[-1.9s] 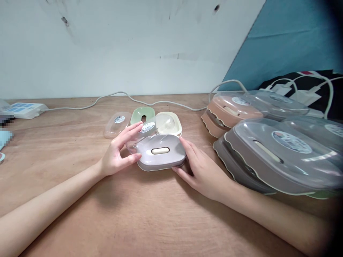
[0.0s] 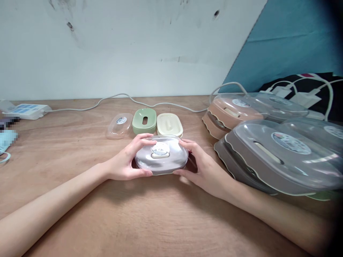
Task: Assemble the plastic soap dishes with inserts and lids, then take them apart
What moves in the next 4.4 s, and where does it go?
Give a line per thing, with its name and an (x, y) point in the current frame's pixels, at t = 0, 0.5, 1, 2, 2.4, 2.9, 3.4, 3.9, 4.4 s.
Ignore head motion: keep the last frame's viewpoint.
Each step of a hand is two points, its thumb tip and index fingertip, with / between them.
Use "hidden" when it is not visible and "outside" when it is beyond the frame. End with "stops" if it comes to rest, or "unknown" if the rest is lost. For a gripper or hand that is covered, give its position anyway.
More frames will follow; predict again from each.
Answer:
gray soap dish with cream base: (161, 158) (164, 163) (183, 185) (194, 137) (196, 127) stops
clear lid of gray dish: (161, 152) (164, 157) (183, 178) (194, 131) (196, 121) stops
cream soap dish base: (169, 125) (169, 125) (169, 125) (158, 139) (159, 142) (159, 158) (163, 159) stops
left hand: (152, 173)/(159, 144) (153, 179)/(163, 145) (151, 160)/(160, 140) (148, 159)/(153, 152) (148, 161)/(149, 155) (149, 180)/(147, 161) (145, 173)/(158, 151) (145, 172)/(159, 149) (141, 144)/(142, 133)
right hand: (175, 170)/(177, 145) (177, 176)/(173, 149) (198, 207)/(182, 183) (195, 154)/(188, 141) (180, 160)/(182, 144) (174, 170)/(174, 146) (173, 174)/(175, 144) (174, 174)/(172, 146) (173, 174)/(173, 146)

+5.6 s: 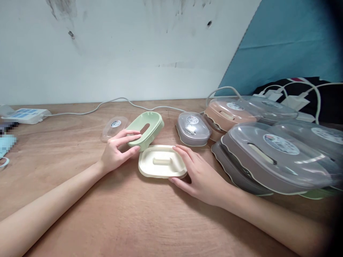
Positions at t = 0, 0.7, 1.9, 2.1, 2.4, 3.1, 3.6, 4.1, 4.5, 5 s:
green soap dish insert: (145, 130) (160, 152) (162, 159) (161, 159) (161, 159) (162, 159) stops
cream soap dish base: (163, 161) (169, 169) (163, 173) stops
clear lid of green dish: (114, 128) (114, 128) (114, 128) (114, 128) (115, 127) (137, 133) (136, 132) (151, 135) (161, 153) (163, 155)
left hand: (139, 145)/(143, 137) (147, 169)/(155, 163) (148, 178)/(162, 160) (146, 165)/(155, 146) (133, 141)/(129, 130) (139, 146)/(136, 136) (137, 140)/(134, 128) (136, 146)/(144, 132) (146, 172)/(157, 151) (151, 176)/(162, 154)
right hand: (172, 177)/(171, 149) (172, 177)/(175, 138) (172, 179)/(171, 144) (172, 178)/(171, 143) (172, 177)/(171, 142) (173, 177)/(170, 142) (172, 178)/(176, 140) (171, 178)/(177, 138) stops

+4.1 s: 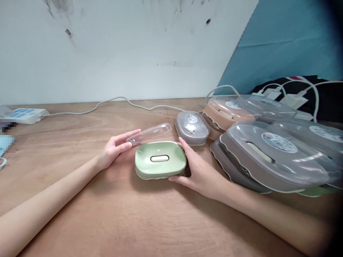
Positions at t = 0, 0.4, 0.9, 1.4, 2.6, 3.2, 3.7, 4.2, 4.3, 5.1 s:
green soap dish insert: (160, 158) (160, 160) (161, 161) (160, 161) (179, 128) (189, 118) (175, 132) (163, 150) (164, 151) (163, 154)
cream soap dish base: (160, 173) (160, 173) (161, 175) (160, 175) (178, 143) (188, 131) (173, 148) (163, 166) (163, 166) (163, 169)
clear lid of green dish: (150, 134) (160, 153) (161, 155) (160, 156) (180, 122) (192, 111) (177, 128) (165, 146) stops
left hand: (134, 145)/(142, 132) (144, 172)/(155, 150) (150, 176)/(160, 154) (148, 181)/(159, 156) (170, 124)/(165, 112) (188, 112)/(178, 108) (178, 125)/(163, 116) (163, 143)/(155, 136) (163, 141)/(156, 136) (161, 142)/(155, 133)
right hand: (170, 177)/(176, 137) (171, 176)/(176, 138) (171, 176)/(177, 137) (172, 178)/(173, 141) (183, 157)/(186, 130) (186, 148)/(205, 119) (182, 157)/(192, 128) (170, 174)/(175, 138) stops

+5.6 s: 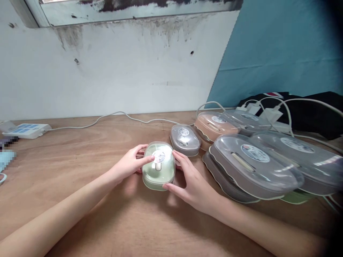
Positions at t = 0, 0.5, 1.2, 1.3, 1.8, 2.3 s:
green soap dish insert: (159, 167) (159, 167) (158, 163) (167, 145) (186, 132) (189, 131)
cream soap dish base: (158, 181) (158, 182) (159, 178) (169, 159) (186, 141) (189, 141)
clear lid of green dish: (159, 161) (159, 161) (157, 156) (165, 138) (185, 126) (188, 125)
left hand: (157, 155)/(151, 146) (160, 161)/(152, 145) (152, 187)/(154, 141) (165, 168)/(156, 124) (183, 148)/(177, 114) (186, 142)/(174, 111)
right hand: (165, 184)/(169, 152) (165, 187)/(169, 153) (167, 182)/(172, 148) (176, 168)/(186, 139) (179, 166)/(195, 139) (173, 181)/(167, 156)

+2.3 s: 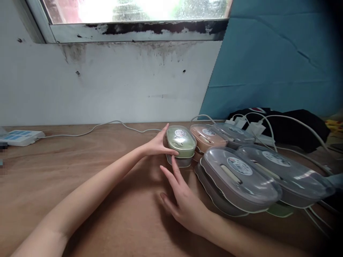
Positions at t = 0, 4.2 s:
left hand: (177, 153)/(167, 123) (131, 213)/(142, 188)
right hand: (165, 193)/(159, 167) (179, 241)/(165, 209)

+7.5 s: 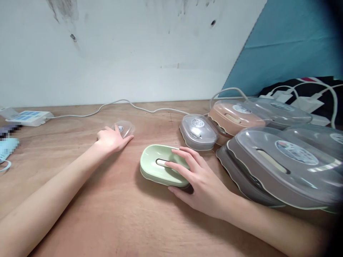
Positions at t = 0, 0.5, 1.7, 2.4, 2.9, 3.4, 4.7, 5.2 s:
gray soap dish with cream base: (199, 133) (199, 133) (199, 133) (199, 132) (204, 164) (179, 213) (157, 172) (161, 174)
clear lid of gray dish: (199, 128) (199, 128) (199, 128) (198, 127) (204, 156) (178, 207) (122, 130) (119, 131)
green soap dish insert: (163, 165) (170, 168) (142, 131) (139, 130) stops
cream soap dish base: (163, 178) (169, 181) (174, 151) (168, 134) (164, 140) stops
clear lid of green dish: (121, 131) (113, 133) stops
left hand: (134, 134)/(115, 124) (161, 186)/(182, 148) (144, 141)/(143, 130) (148, 142)/(142, 129) (132, 121)/(129, 118) (156, 235)/(198, 182) (134, 134)/(122, 121) (150, 194)/(178, 156)
right hand: (174, 183)/(165, 165) (173, 183)/(166, 164) (174, 170)/(170, 154) (173, 153)/(172, 137) (185, 184)/(181, 156) (184, 237)/(163, 237) (180, 192)/(171, 172) (180, 191)/(171, 169)

